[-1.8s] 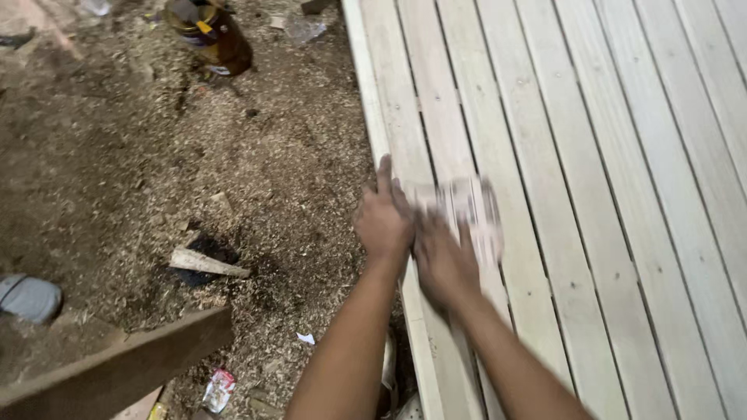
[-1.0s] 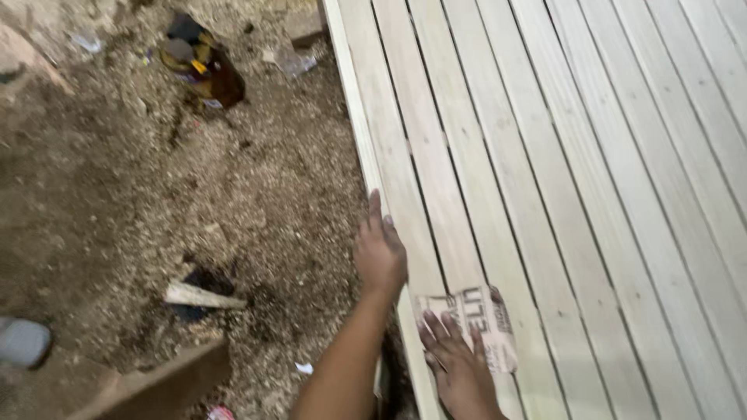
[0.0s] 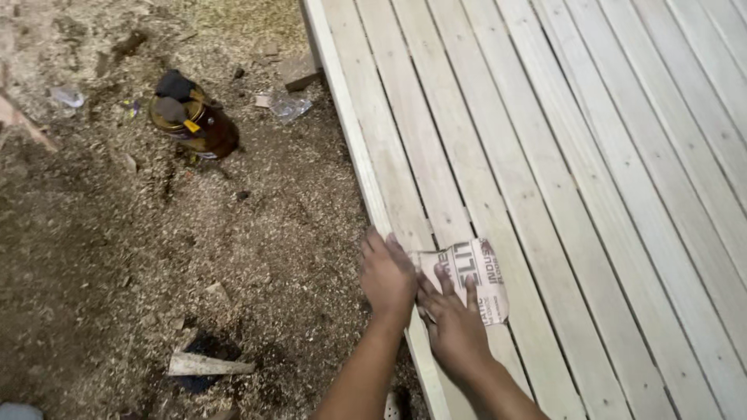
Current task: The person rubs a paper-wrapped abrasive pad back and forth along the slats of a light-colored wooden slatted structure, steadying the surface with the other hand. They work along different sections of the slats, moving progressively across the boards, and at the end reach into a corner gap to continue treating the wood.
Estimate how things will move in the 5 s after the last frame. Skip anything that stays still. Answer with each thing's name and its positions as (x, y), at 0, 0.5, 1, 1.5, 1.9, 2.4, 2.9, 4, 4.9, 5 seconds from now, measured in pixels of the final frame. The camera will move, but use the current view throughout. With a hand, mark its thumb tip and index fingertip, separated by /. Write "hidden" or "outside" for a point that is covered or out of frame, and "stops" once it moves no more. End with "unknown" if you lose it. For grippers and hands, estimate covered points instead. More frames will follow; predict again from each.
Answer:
printed sandpaper sheet: (462, 282) (470, 301) (510, 317) (504, 292) (494, 283) (498, 281) (529, 348) (502, 324) (440, 179) (429, 180)
left hand: (389, 237)/(371, 229) (393, 238)/(366, 227) (396, 236)/(366, 224) (392, 238)/(364, 229) (394, 238)/(367, 228) (400, 247)/(368, 229) (440, 339)/(412, 306) (414, 245)/(387, 214) (484, 203)/(489, 178) (466, 197)/(485, 171)
right hand: (424, 302)/(409, 272) (430, 312)/(417, 287) (465, 325)/(458, 293) (462, 306)/(454, 276) (449, 302)/(439, 271) (457, 309)/(444, 278) (489, 380)/(480, 347) (458, 335)/(450, 301) (529, 286)/(547, 260) (530, 291)/(544, 260)

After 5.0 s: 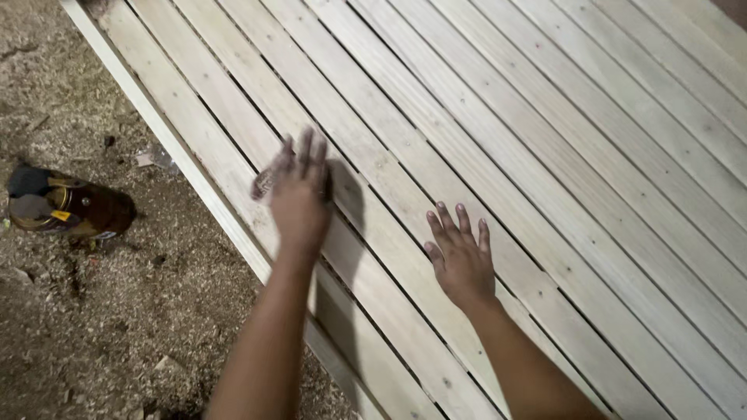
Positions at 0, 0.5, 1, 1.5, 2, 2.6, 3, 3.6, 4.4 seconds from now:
printed sandpaper sheet: (287, 180) (335, 217) (329, 208) (318, 207) (303, 182) (337, 236) (407, 315) (379, 255) (480, 337)
left hand: (331, 183)/(336, 151) (367, 232)/(362, 200) (372, 218)/(356, 191) (367, 210)/(346, 187) (348, 181)/(333, 158) (380, 253)/(373, 219) (445, 333)/(440, 295) (427, 273)/(420, 237) (516, 356)/(514, 319)
right hand: (429, 245)/(431, 212) (436, 248)/(433, 219) (436, 252)/(434, 223) (436, 251)/(435, 222) (436, 250)/(435, 220) (481, 292)/(474, 261) (498, 298)/(500, 265) (511, 289)/(510, 258) (555, 278)/(535, 258)

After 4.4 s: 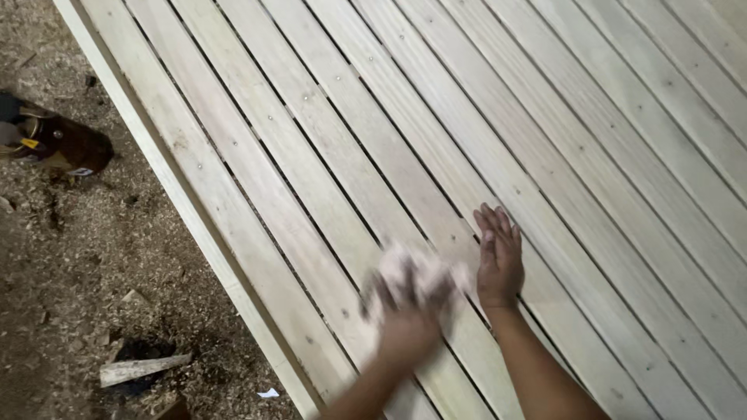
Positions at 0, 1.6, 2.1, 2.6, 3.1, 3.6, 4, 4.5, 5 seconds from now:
printed sandpaper sheet: (409, 286) (345, 179) (313, 149) (286, 140) (305, 155) (311, 112) (343, 158) (350, 153) (393, 245)
left hand: (442, 307)/(444, 271) (369, 193)/(376, 174) (335, 175)/(344, 152) (325, 160)/(322, 137) (347, 152)/(324, 127) (354, 127)/(348, 99) (374, 171)/(379, 134) (384, 169)/(387, 133) (420, 273)/(430, 237)
right hand: (485, 230)/(474, 212) (482, 226)/(484, 208) (427, 218)/(447, 196) (426, 221)/(446, 201) (426, 223)/(446, 204) (423, 227)/(443, 208) (421, 231)/(440, 213) (420, 229)/(436, 209) (452, 223)/(473, 200)

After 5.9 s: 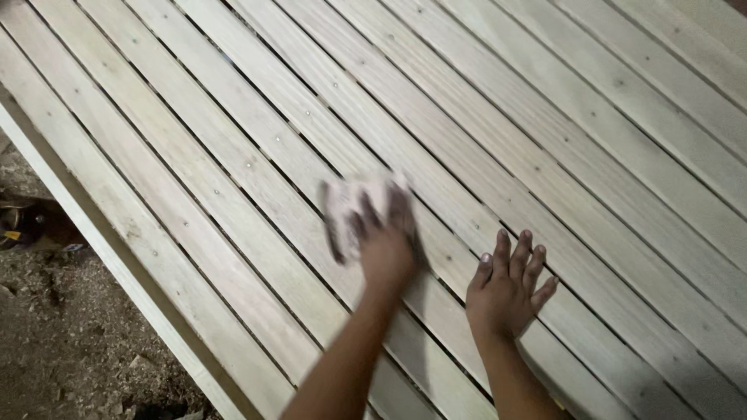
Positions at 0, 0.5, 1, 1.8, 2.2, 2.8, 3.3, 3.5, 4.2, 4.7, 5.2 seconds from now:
printed sandpaper sheet: (365, 216) (326, 179) (296, 116) (414, 209) (348, 149) (370, 120) (357, 92) (459, 199) (441, 118) (501, 156) (484, 163)
left hand: (414, 240)/(409, 195) (381, 195)/(375, 157) (350, 132)/(349, 102) (460, 218)/(451, 177) (405, 151)/(385, 130) (432, 124)/(422, 94) (418, 99)/(409, 76) (504, 225)/(513, 201) (466, 152)/(477, 123) (511, 192)/(530, 168) (523, 193)/(523, 163)
right hand: (487, 259)/(505, 233) (490, 264)/(509, 237) (498, 275)/(518, 249) (530, 220)/(552, 195) (520, 222)/(541, 200) (517, 224)/(538, 199) (517, 227)/(537, 204) (517, 226)/(539, 203) (522, 231)/(552, 208) (525, 234)/(558, 210) (550, 218)/(590, 198)

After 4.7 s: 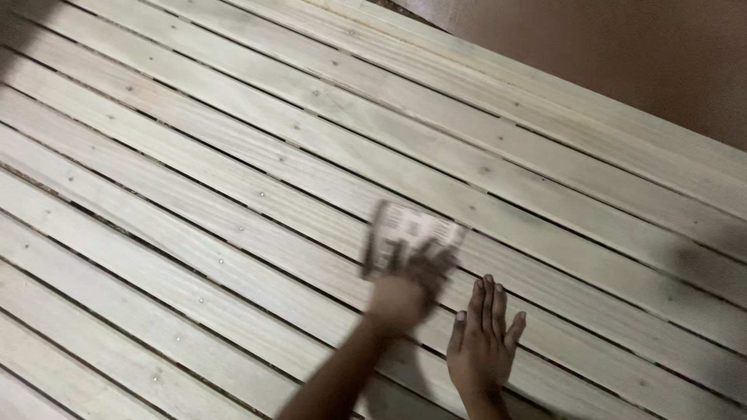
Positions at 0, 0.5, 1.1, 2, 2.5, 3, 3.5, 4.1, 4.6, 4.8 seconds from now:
printed sandpaper sheet: (412, 245) (397, 261) outside (521, 415) outside (493, 390) outside (195, 364) (154, 403) (135, 381)
left hand: (433, 278)/(443, 248) (442, 280)/(434, 249) (411, 382)/(427, 389) (408, 353)/(384, 312) (410, 353)/(387, 312) (405, 360)/(392, 323) (409, 414)/(404, 382) (114, 414)/(118, 379) (30, 402)/(35, 370) (19, 407)/(24, 373)
right hand: (461, 315)/(482, 282) (472, 304)/(500, 273) outside/(453, 395) outside/(460, 396) outside/(457, 400) (451, 414)/(438, 376) outside (168, 407)/(153, 378) outside outside

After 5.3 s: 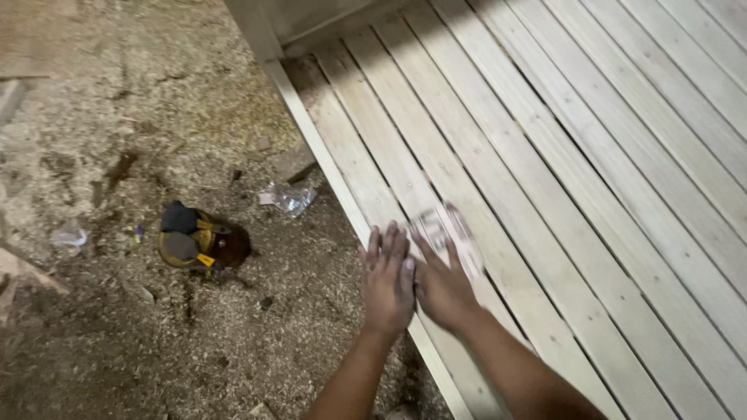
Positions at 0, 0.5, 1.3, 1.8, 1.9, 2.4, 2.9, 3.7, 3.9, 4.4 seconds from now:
printed sandpaper sheet: (440, 245) (436, 242) (436, 244) (418, 218) (449, 271) (446, 259) (467, 252) (434, 184) (473, 243) (442, 200)
left hand: (405, 253)/(400, 223) (361, 212)/(336, 188) (360, 214)/(338, 187) (361, 216)/(339, 191) (360, 215)/(340, 194) (362, 214)/(340, 190) (364, 217)/(342, 194) (360, 212)/(338, 188) (362, 221)/(341, 200) (373, 227)/(350, 204)
right hand: (410, 280)/(398, 266) (406, 273)/(387, 251) (424, 279)/(388, 251) (399, 259)/(375, 233) (436, 300)/(397, 270) (423, 282)/(395, 259) (449, 281)/(416, 242) (411, 221)/(392, 192) (453, 273)/(422, 241) (420, 236)/(405, 207)

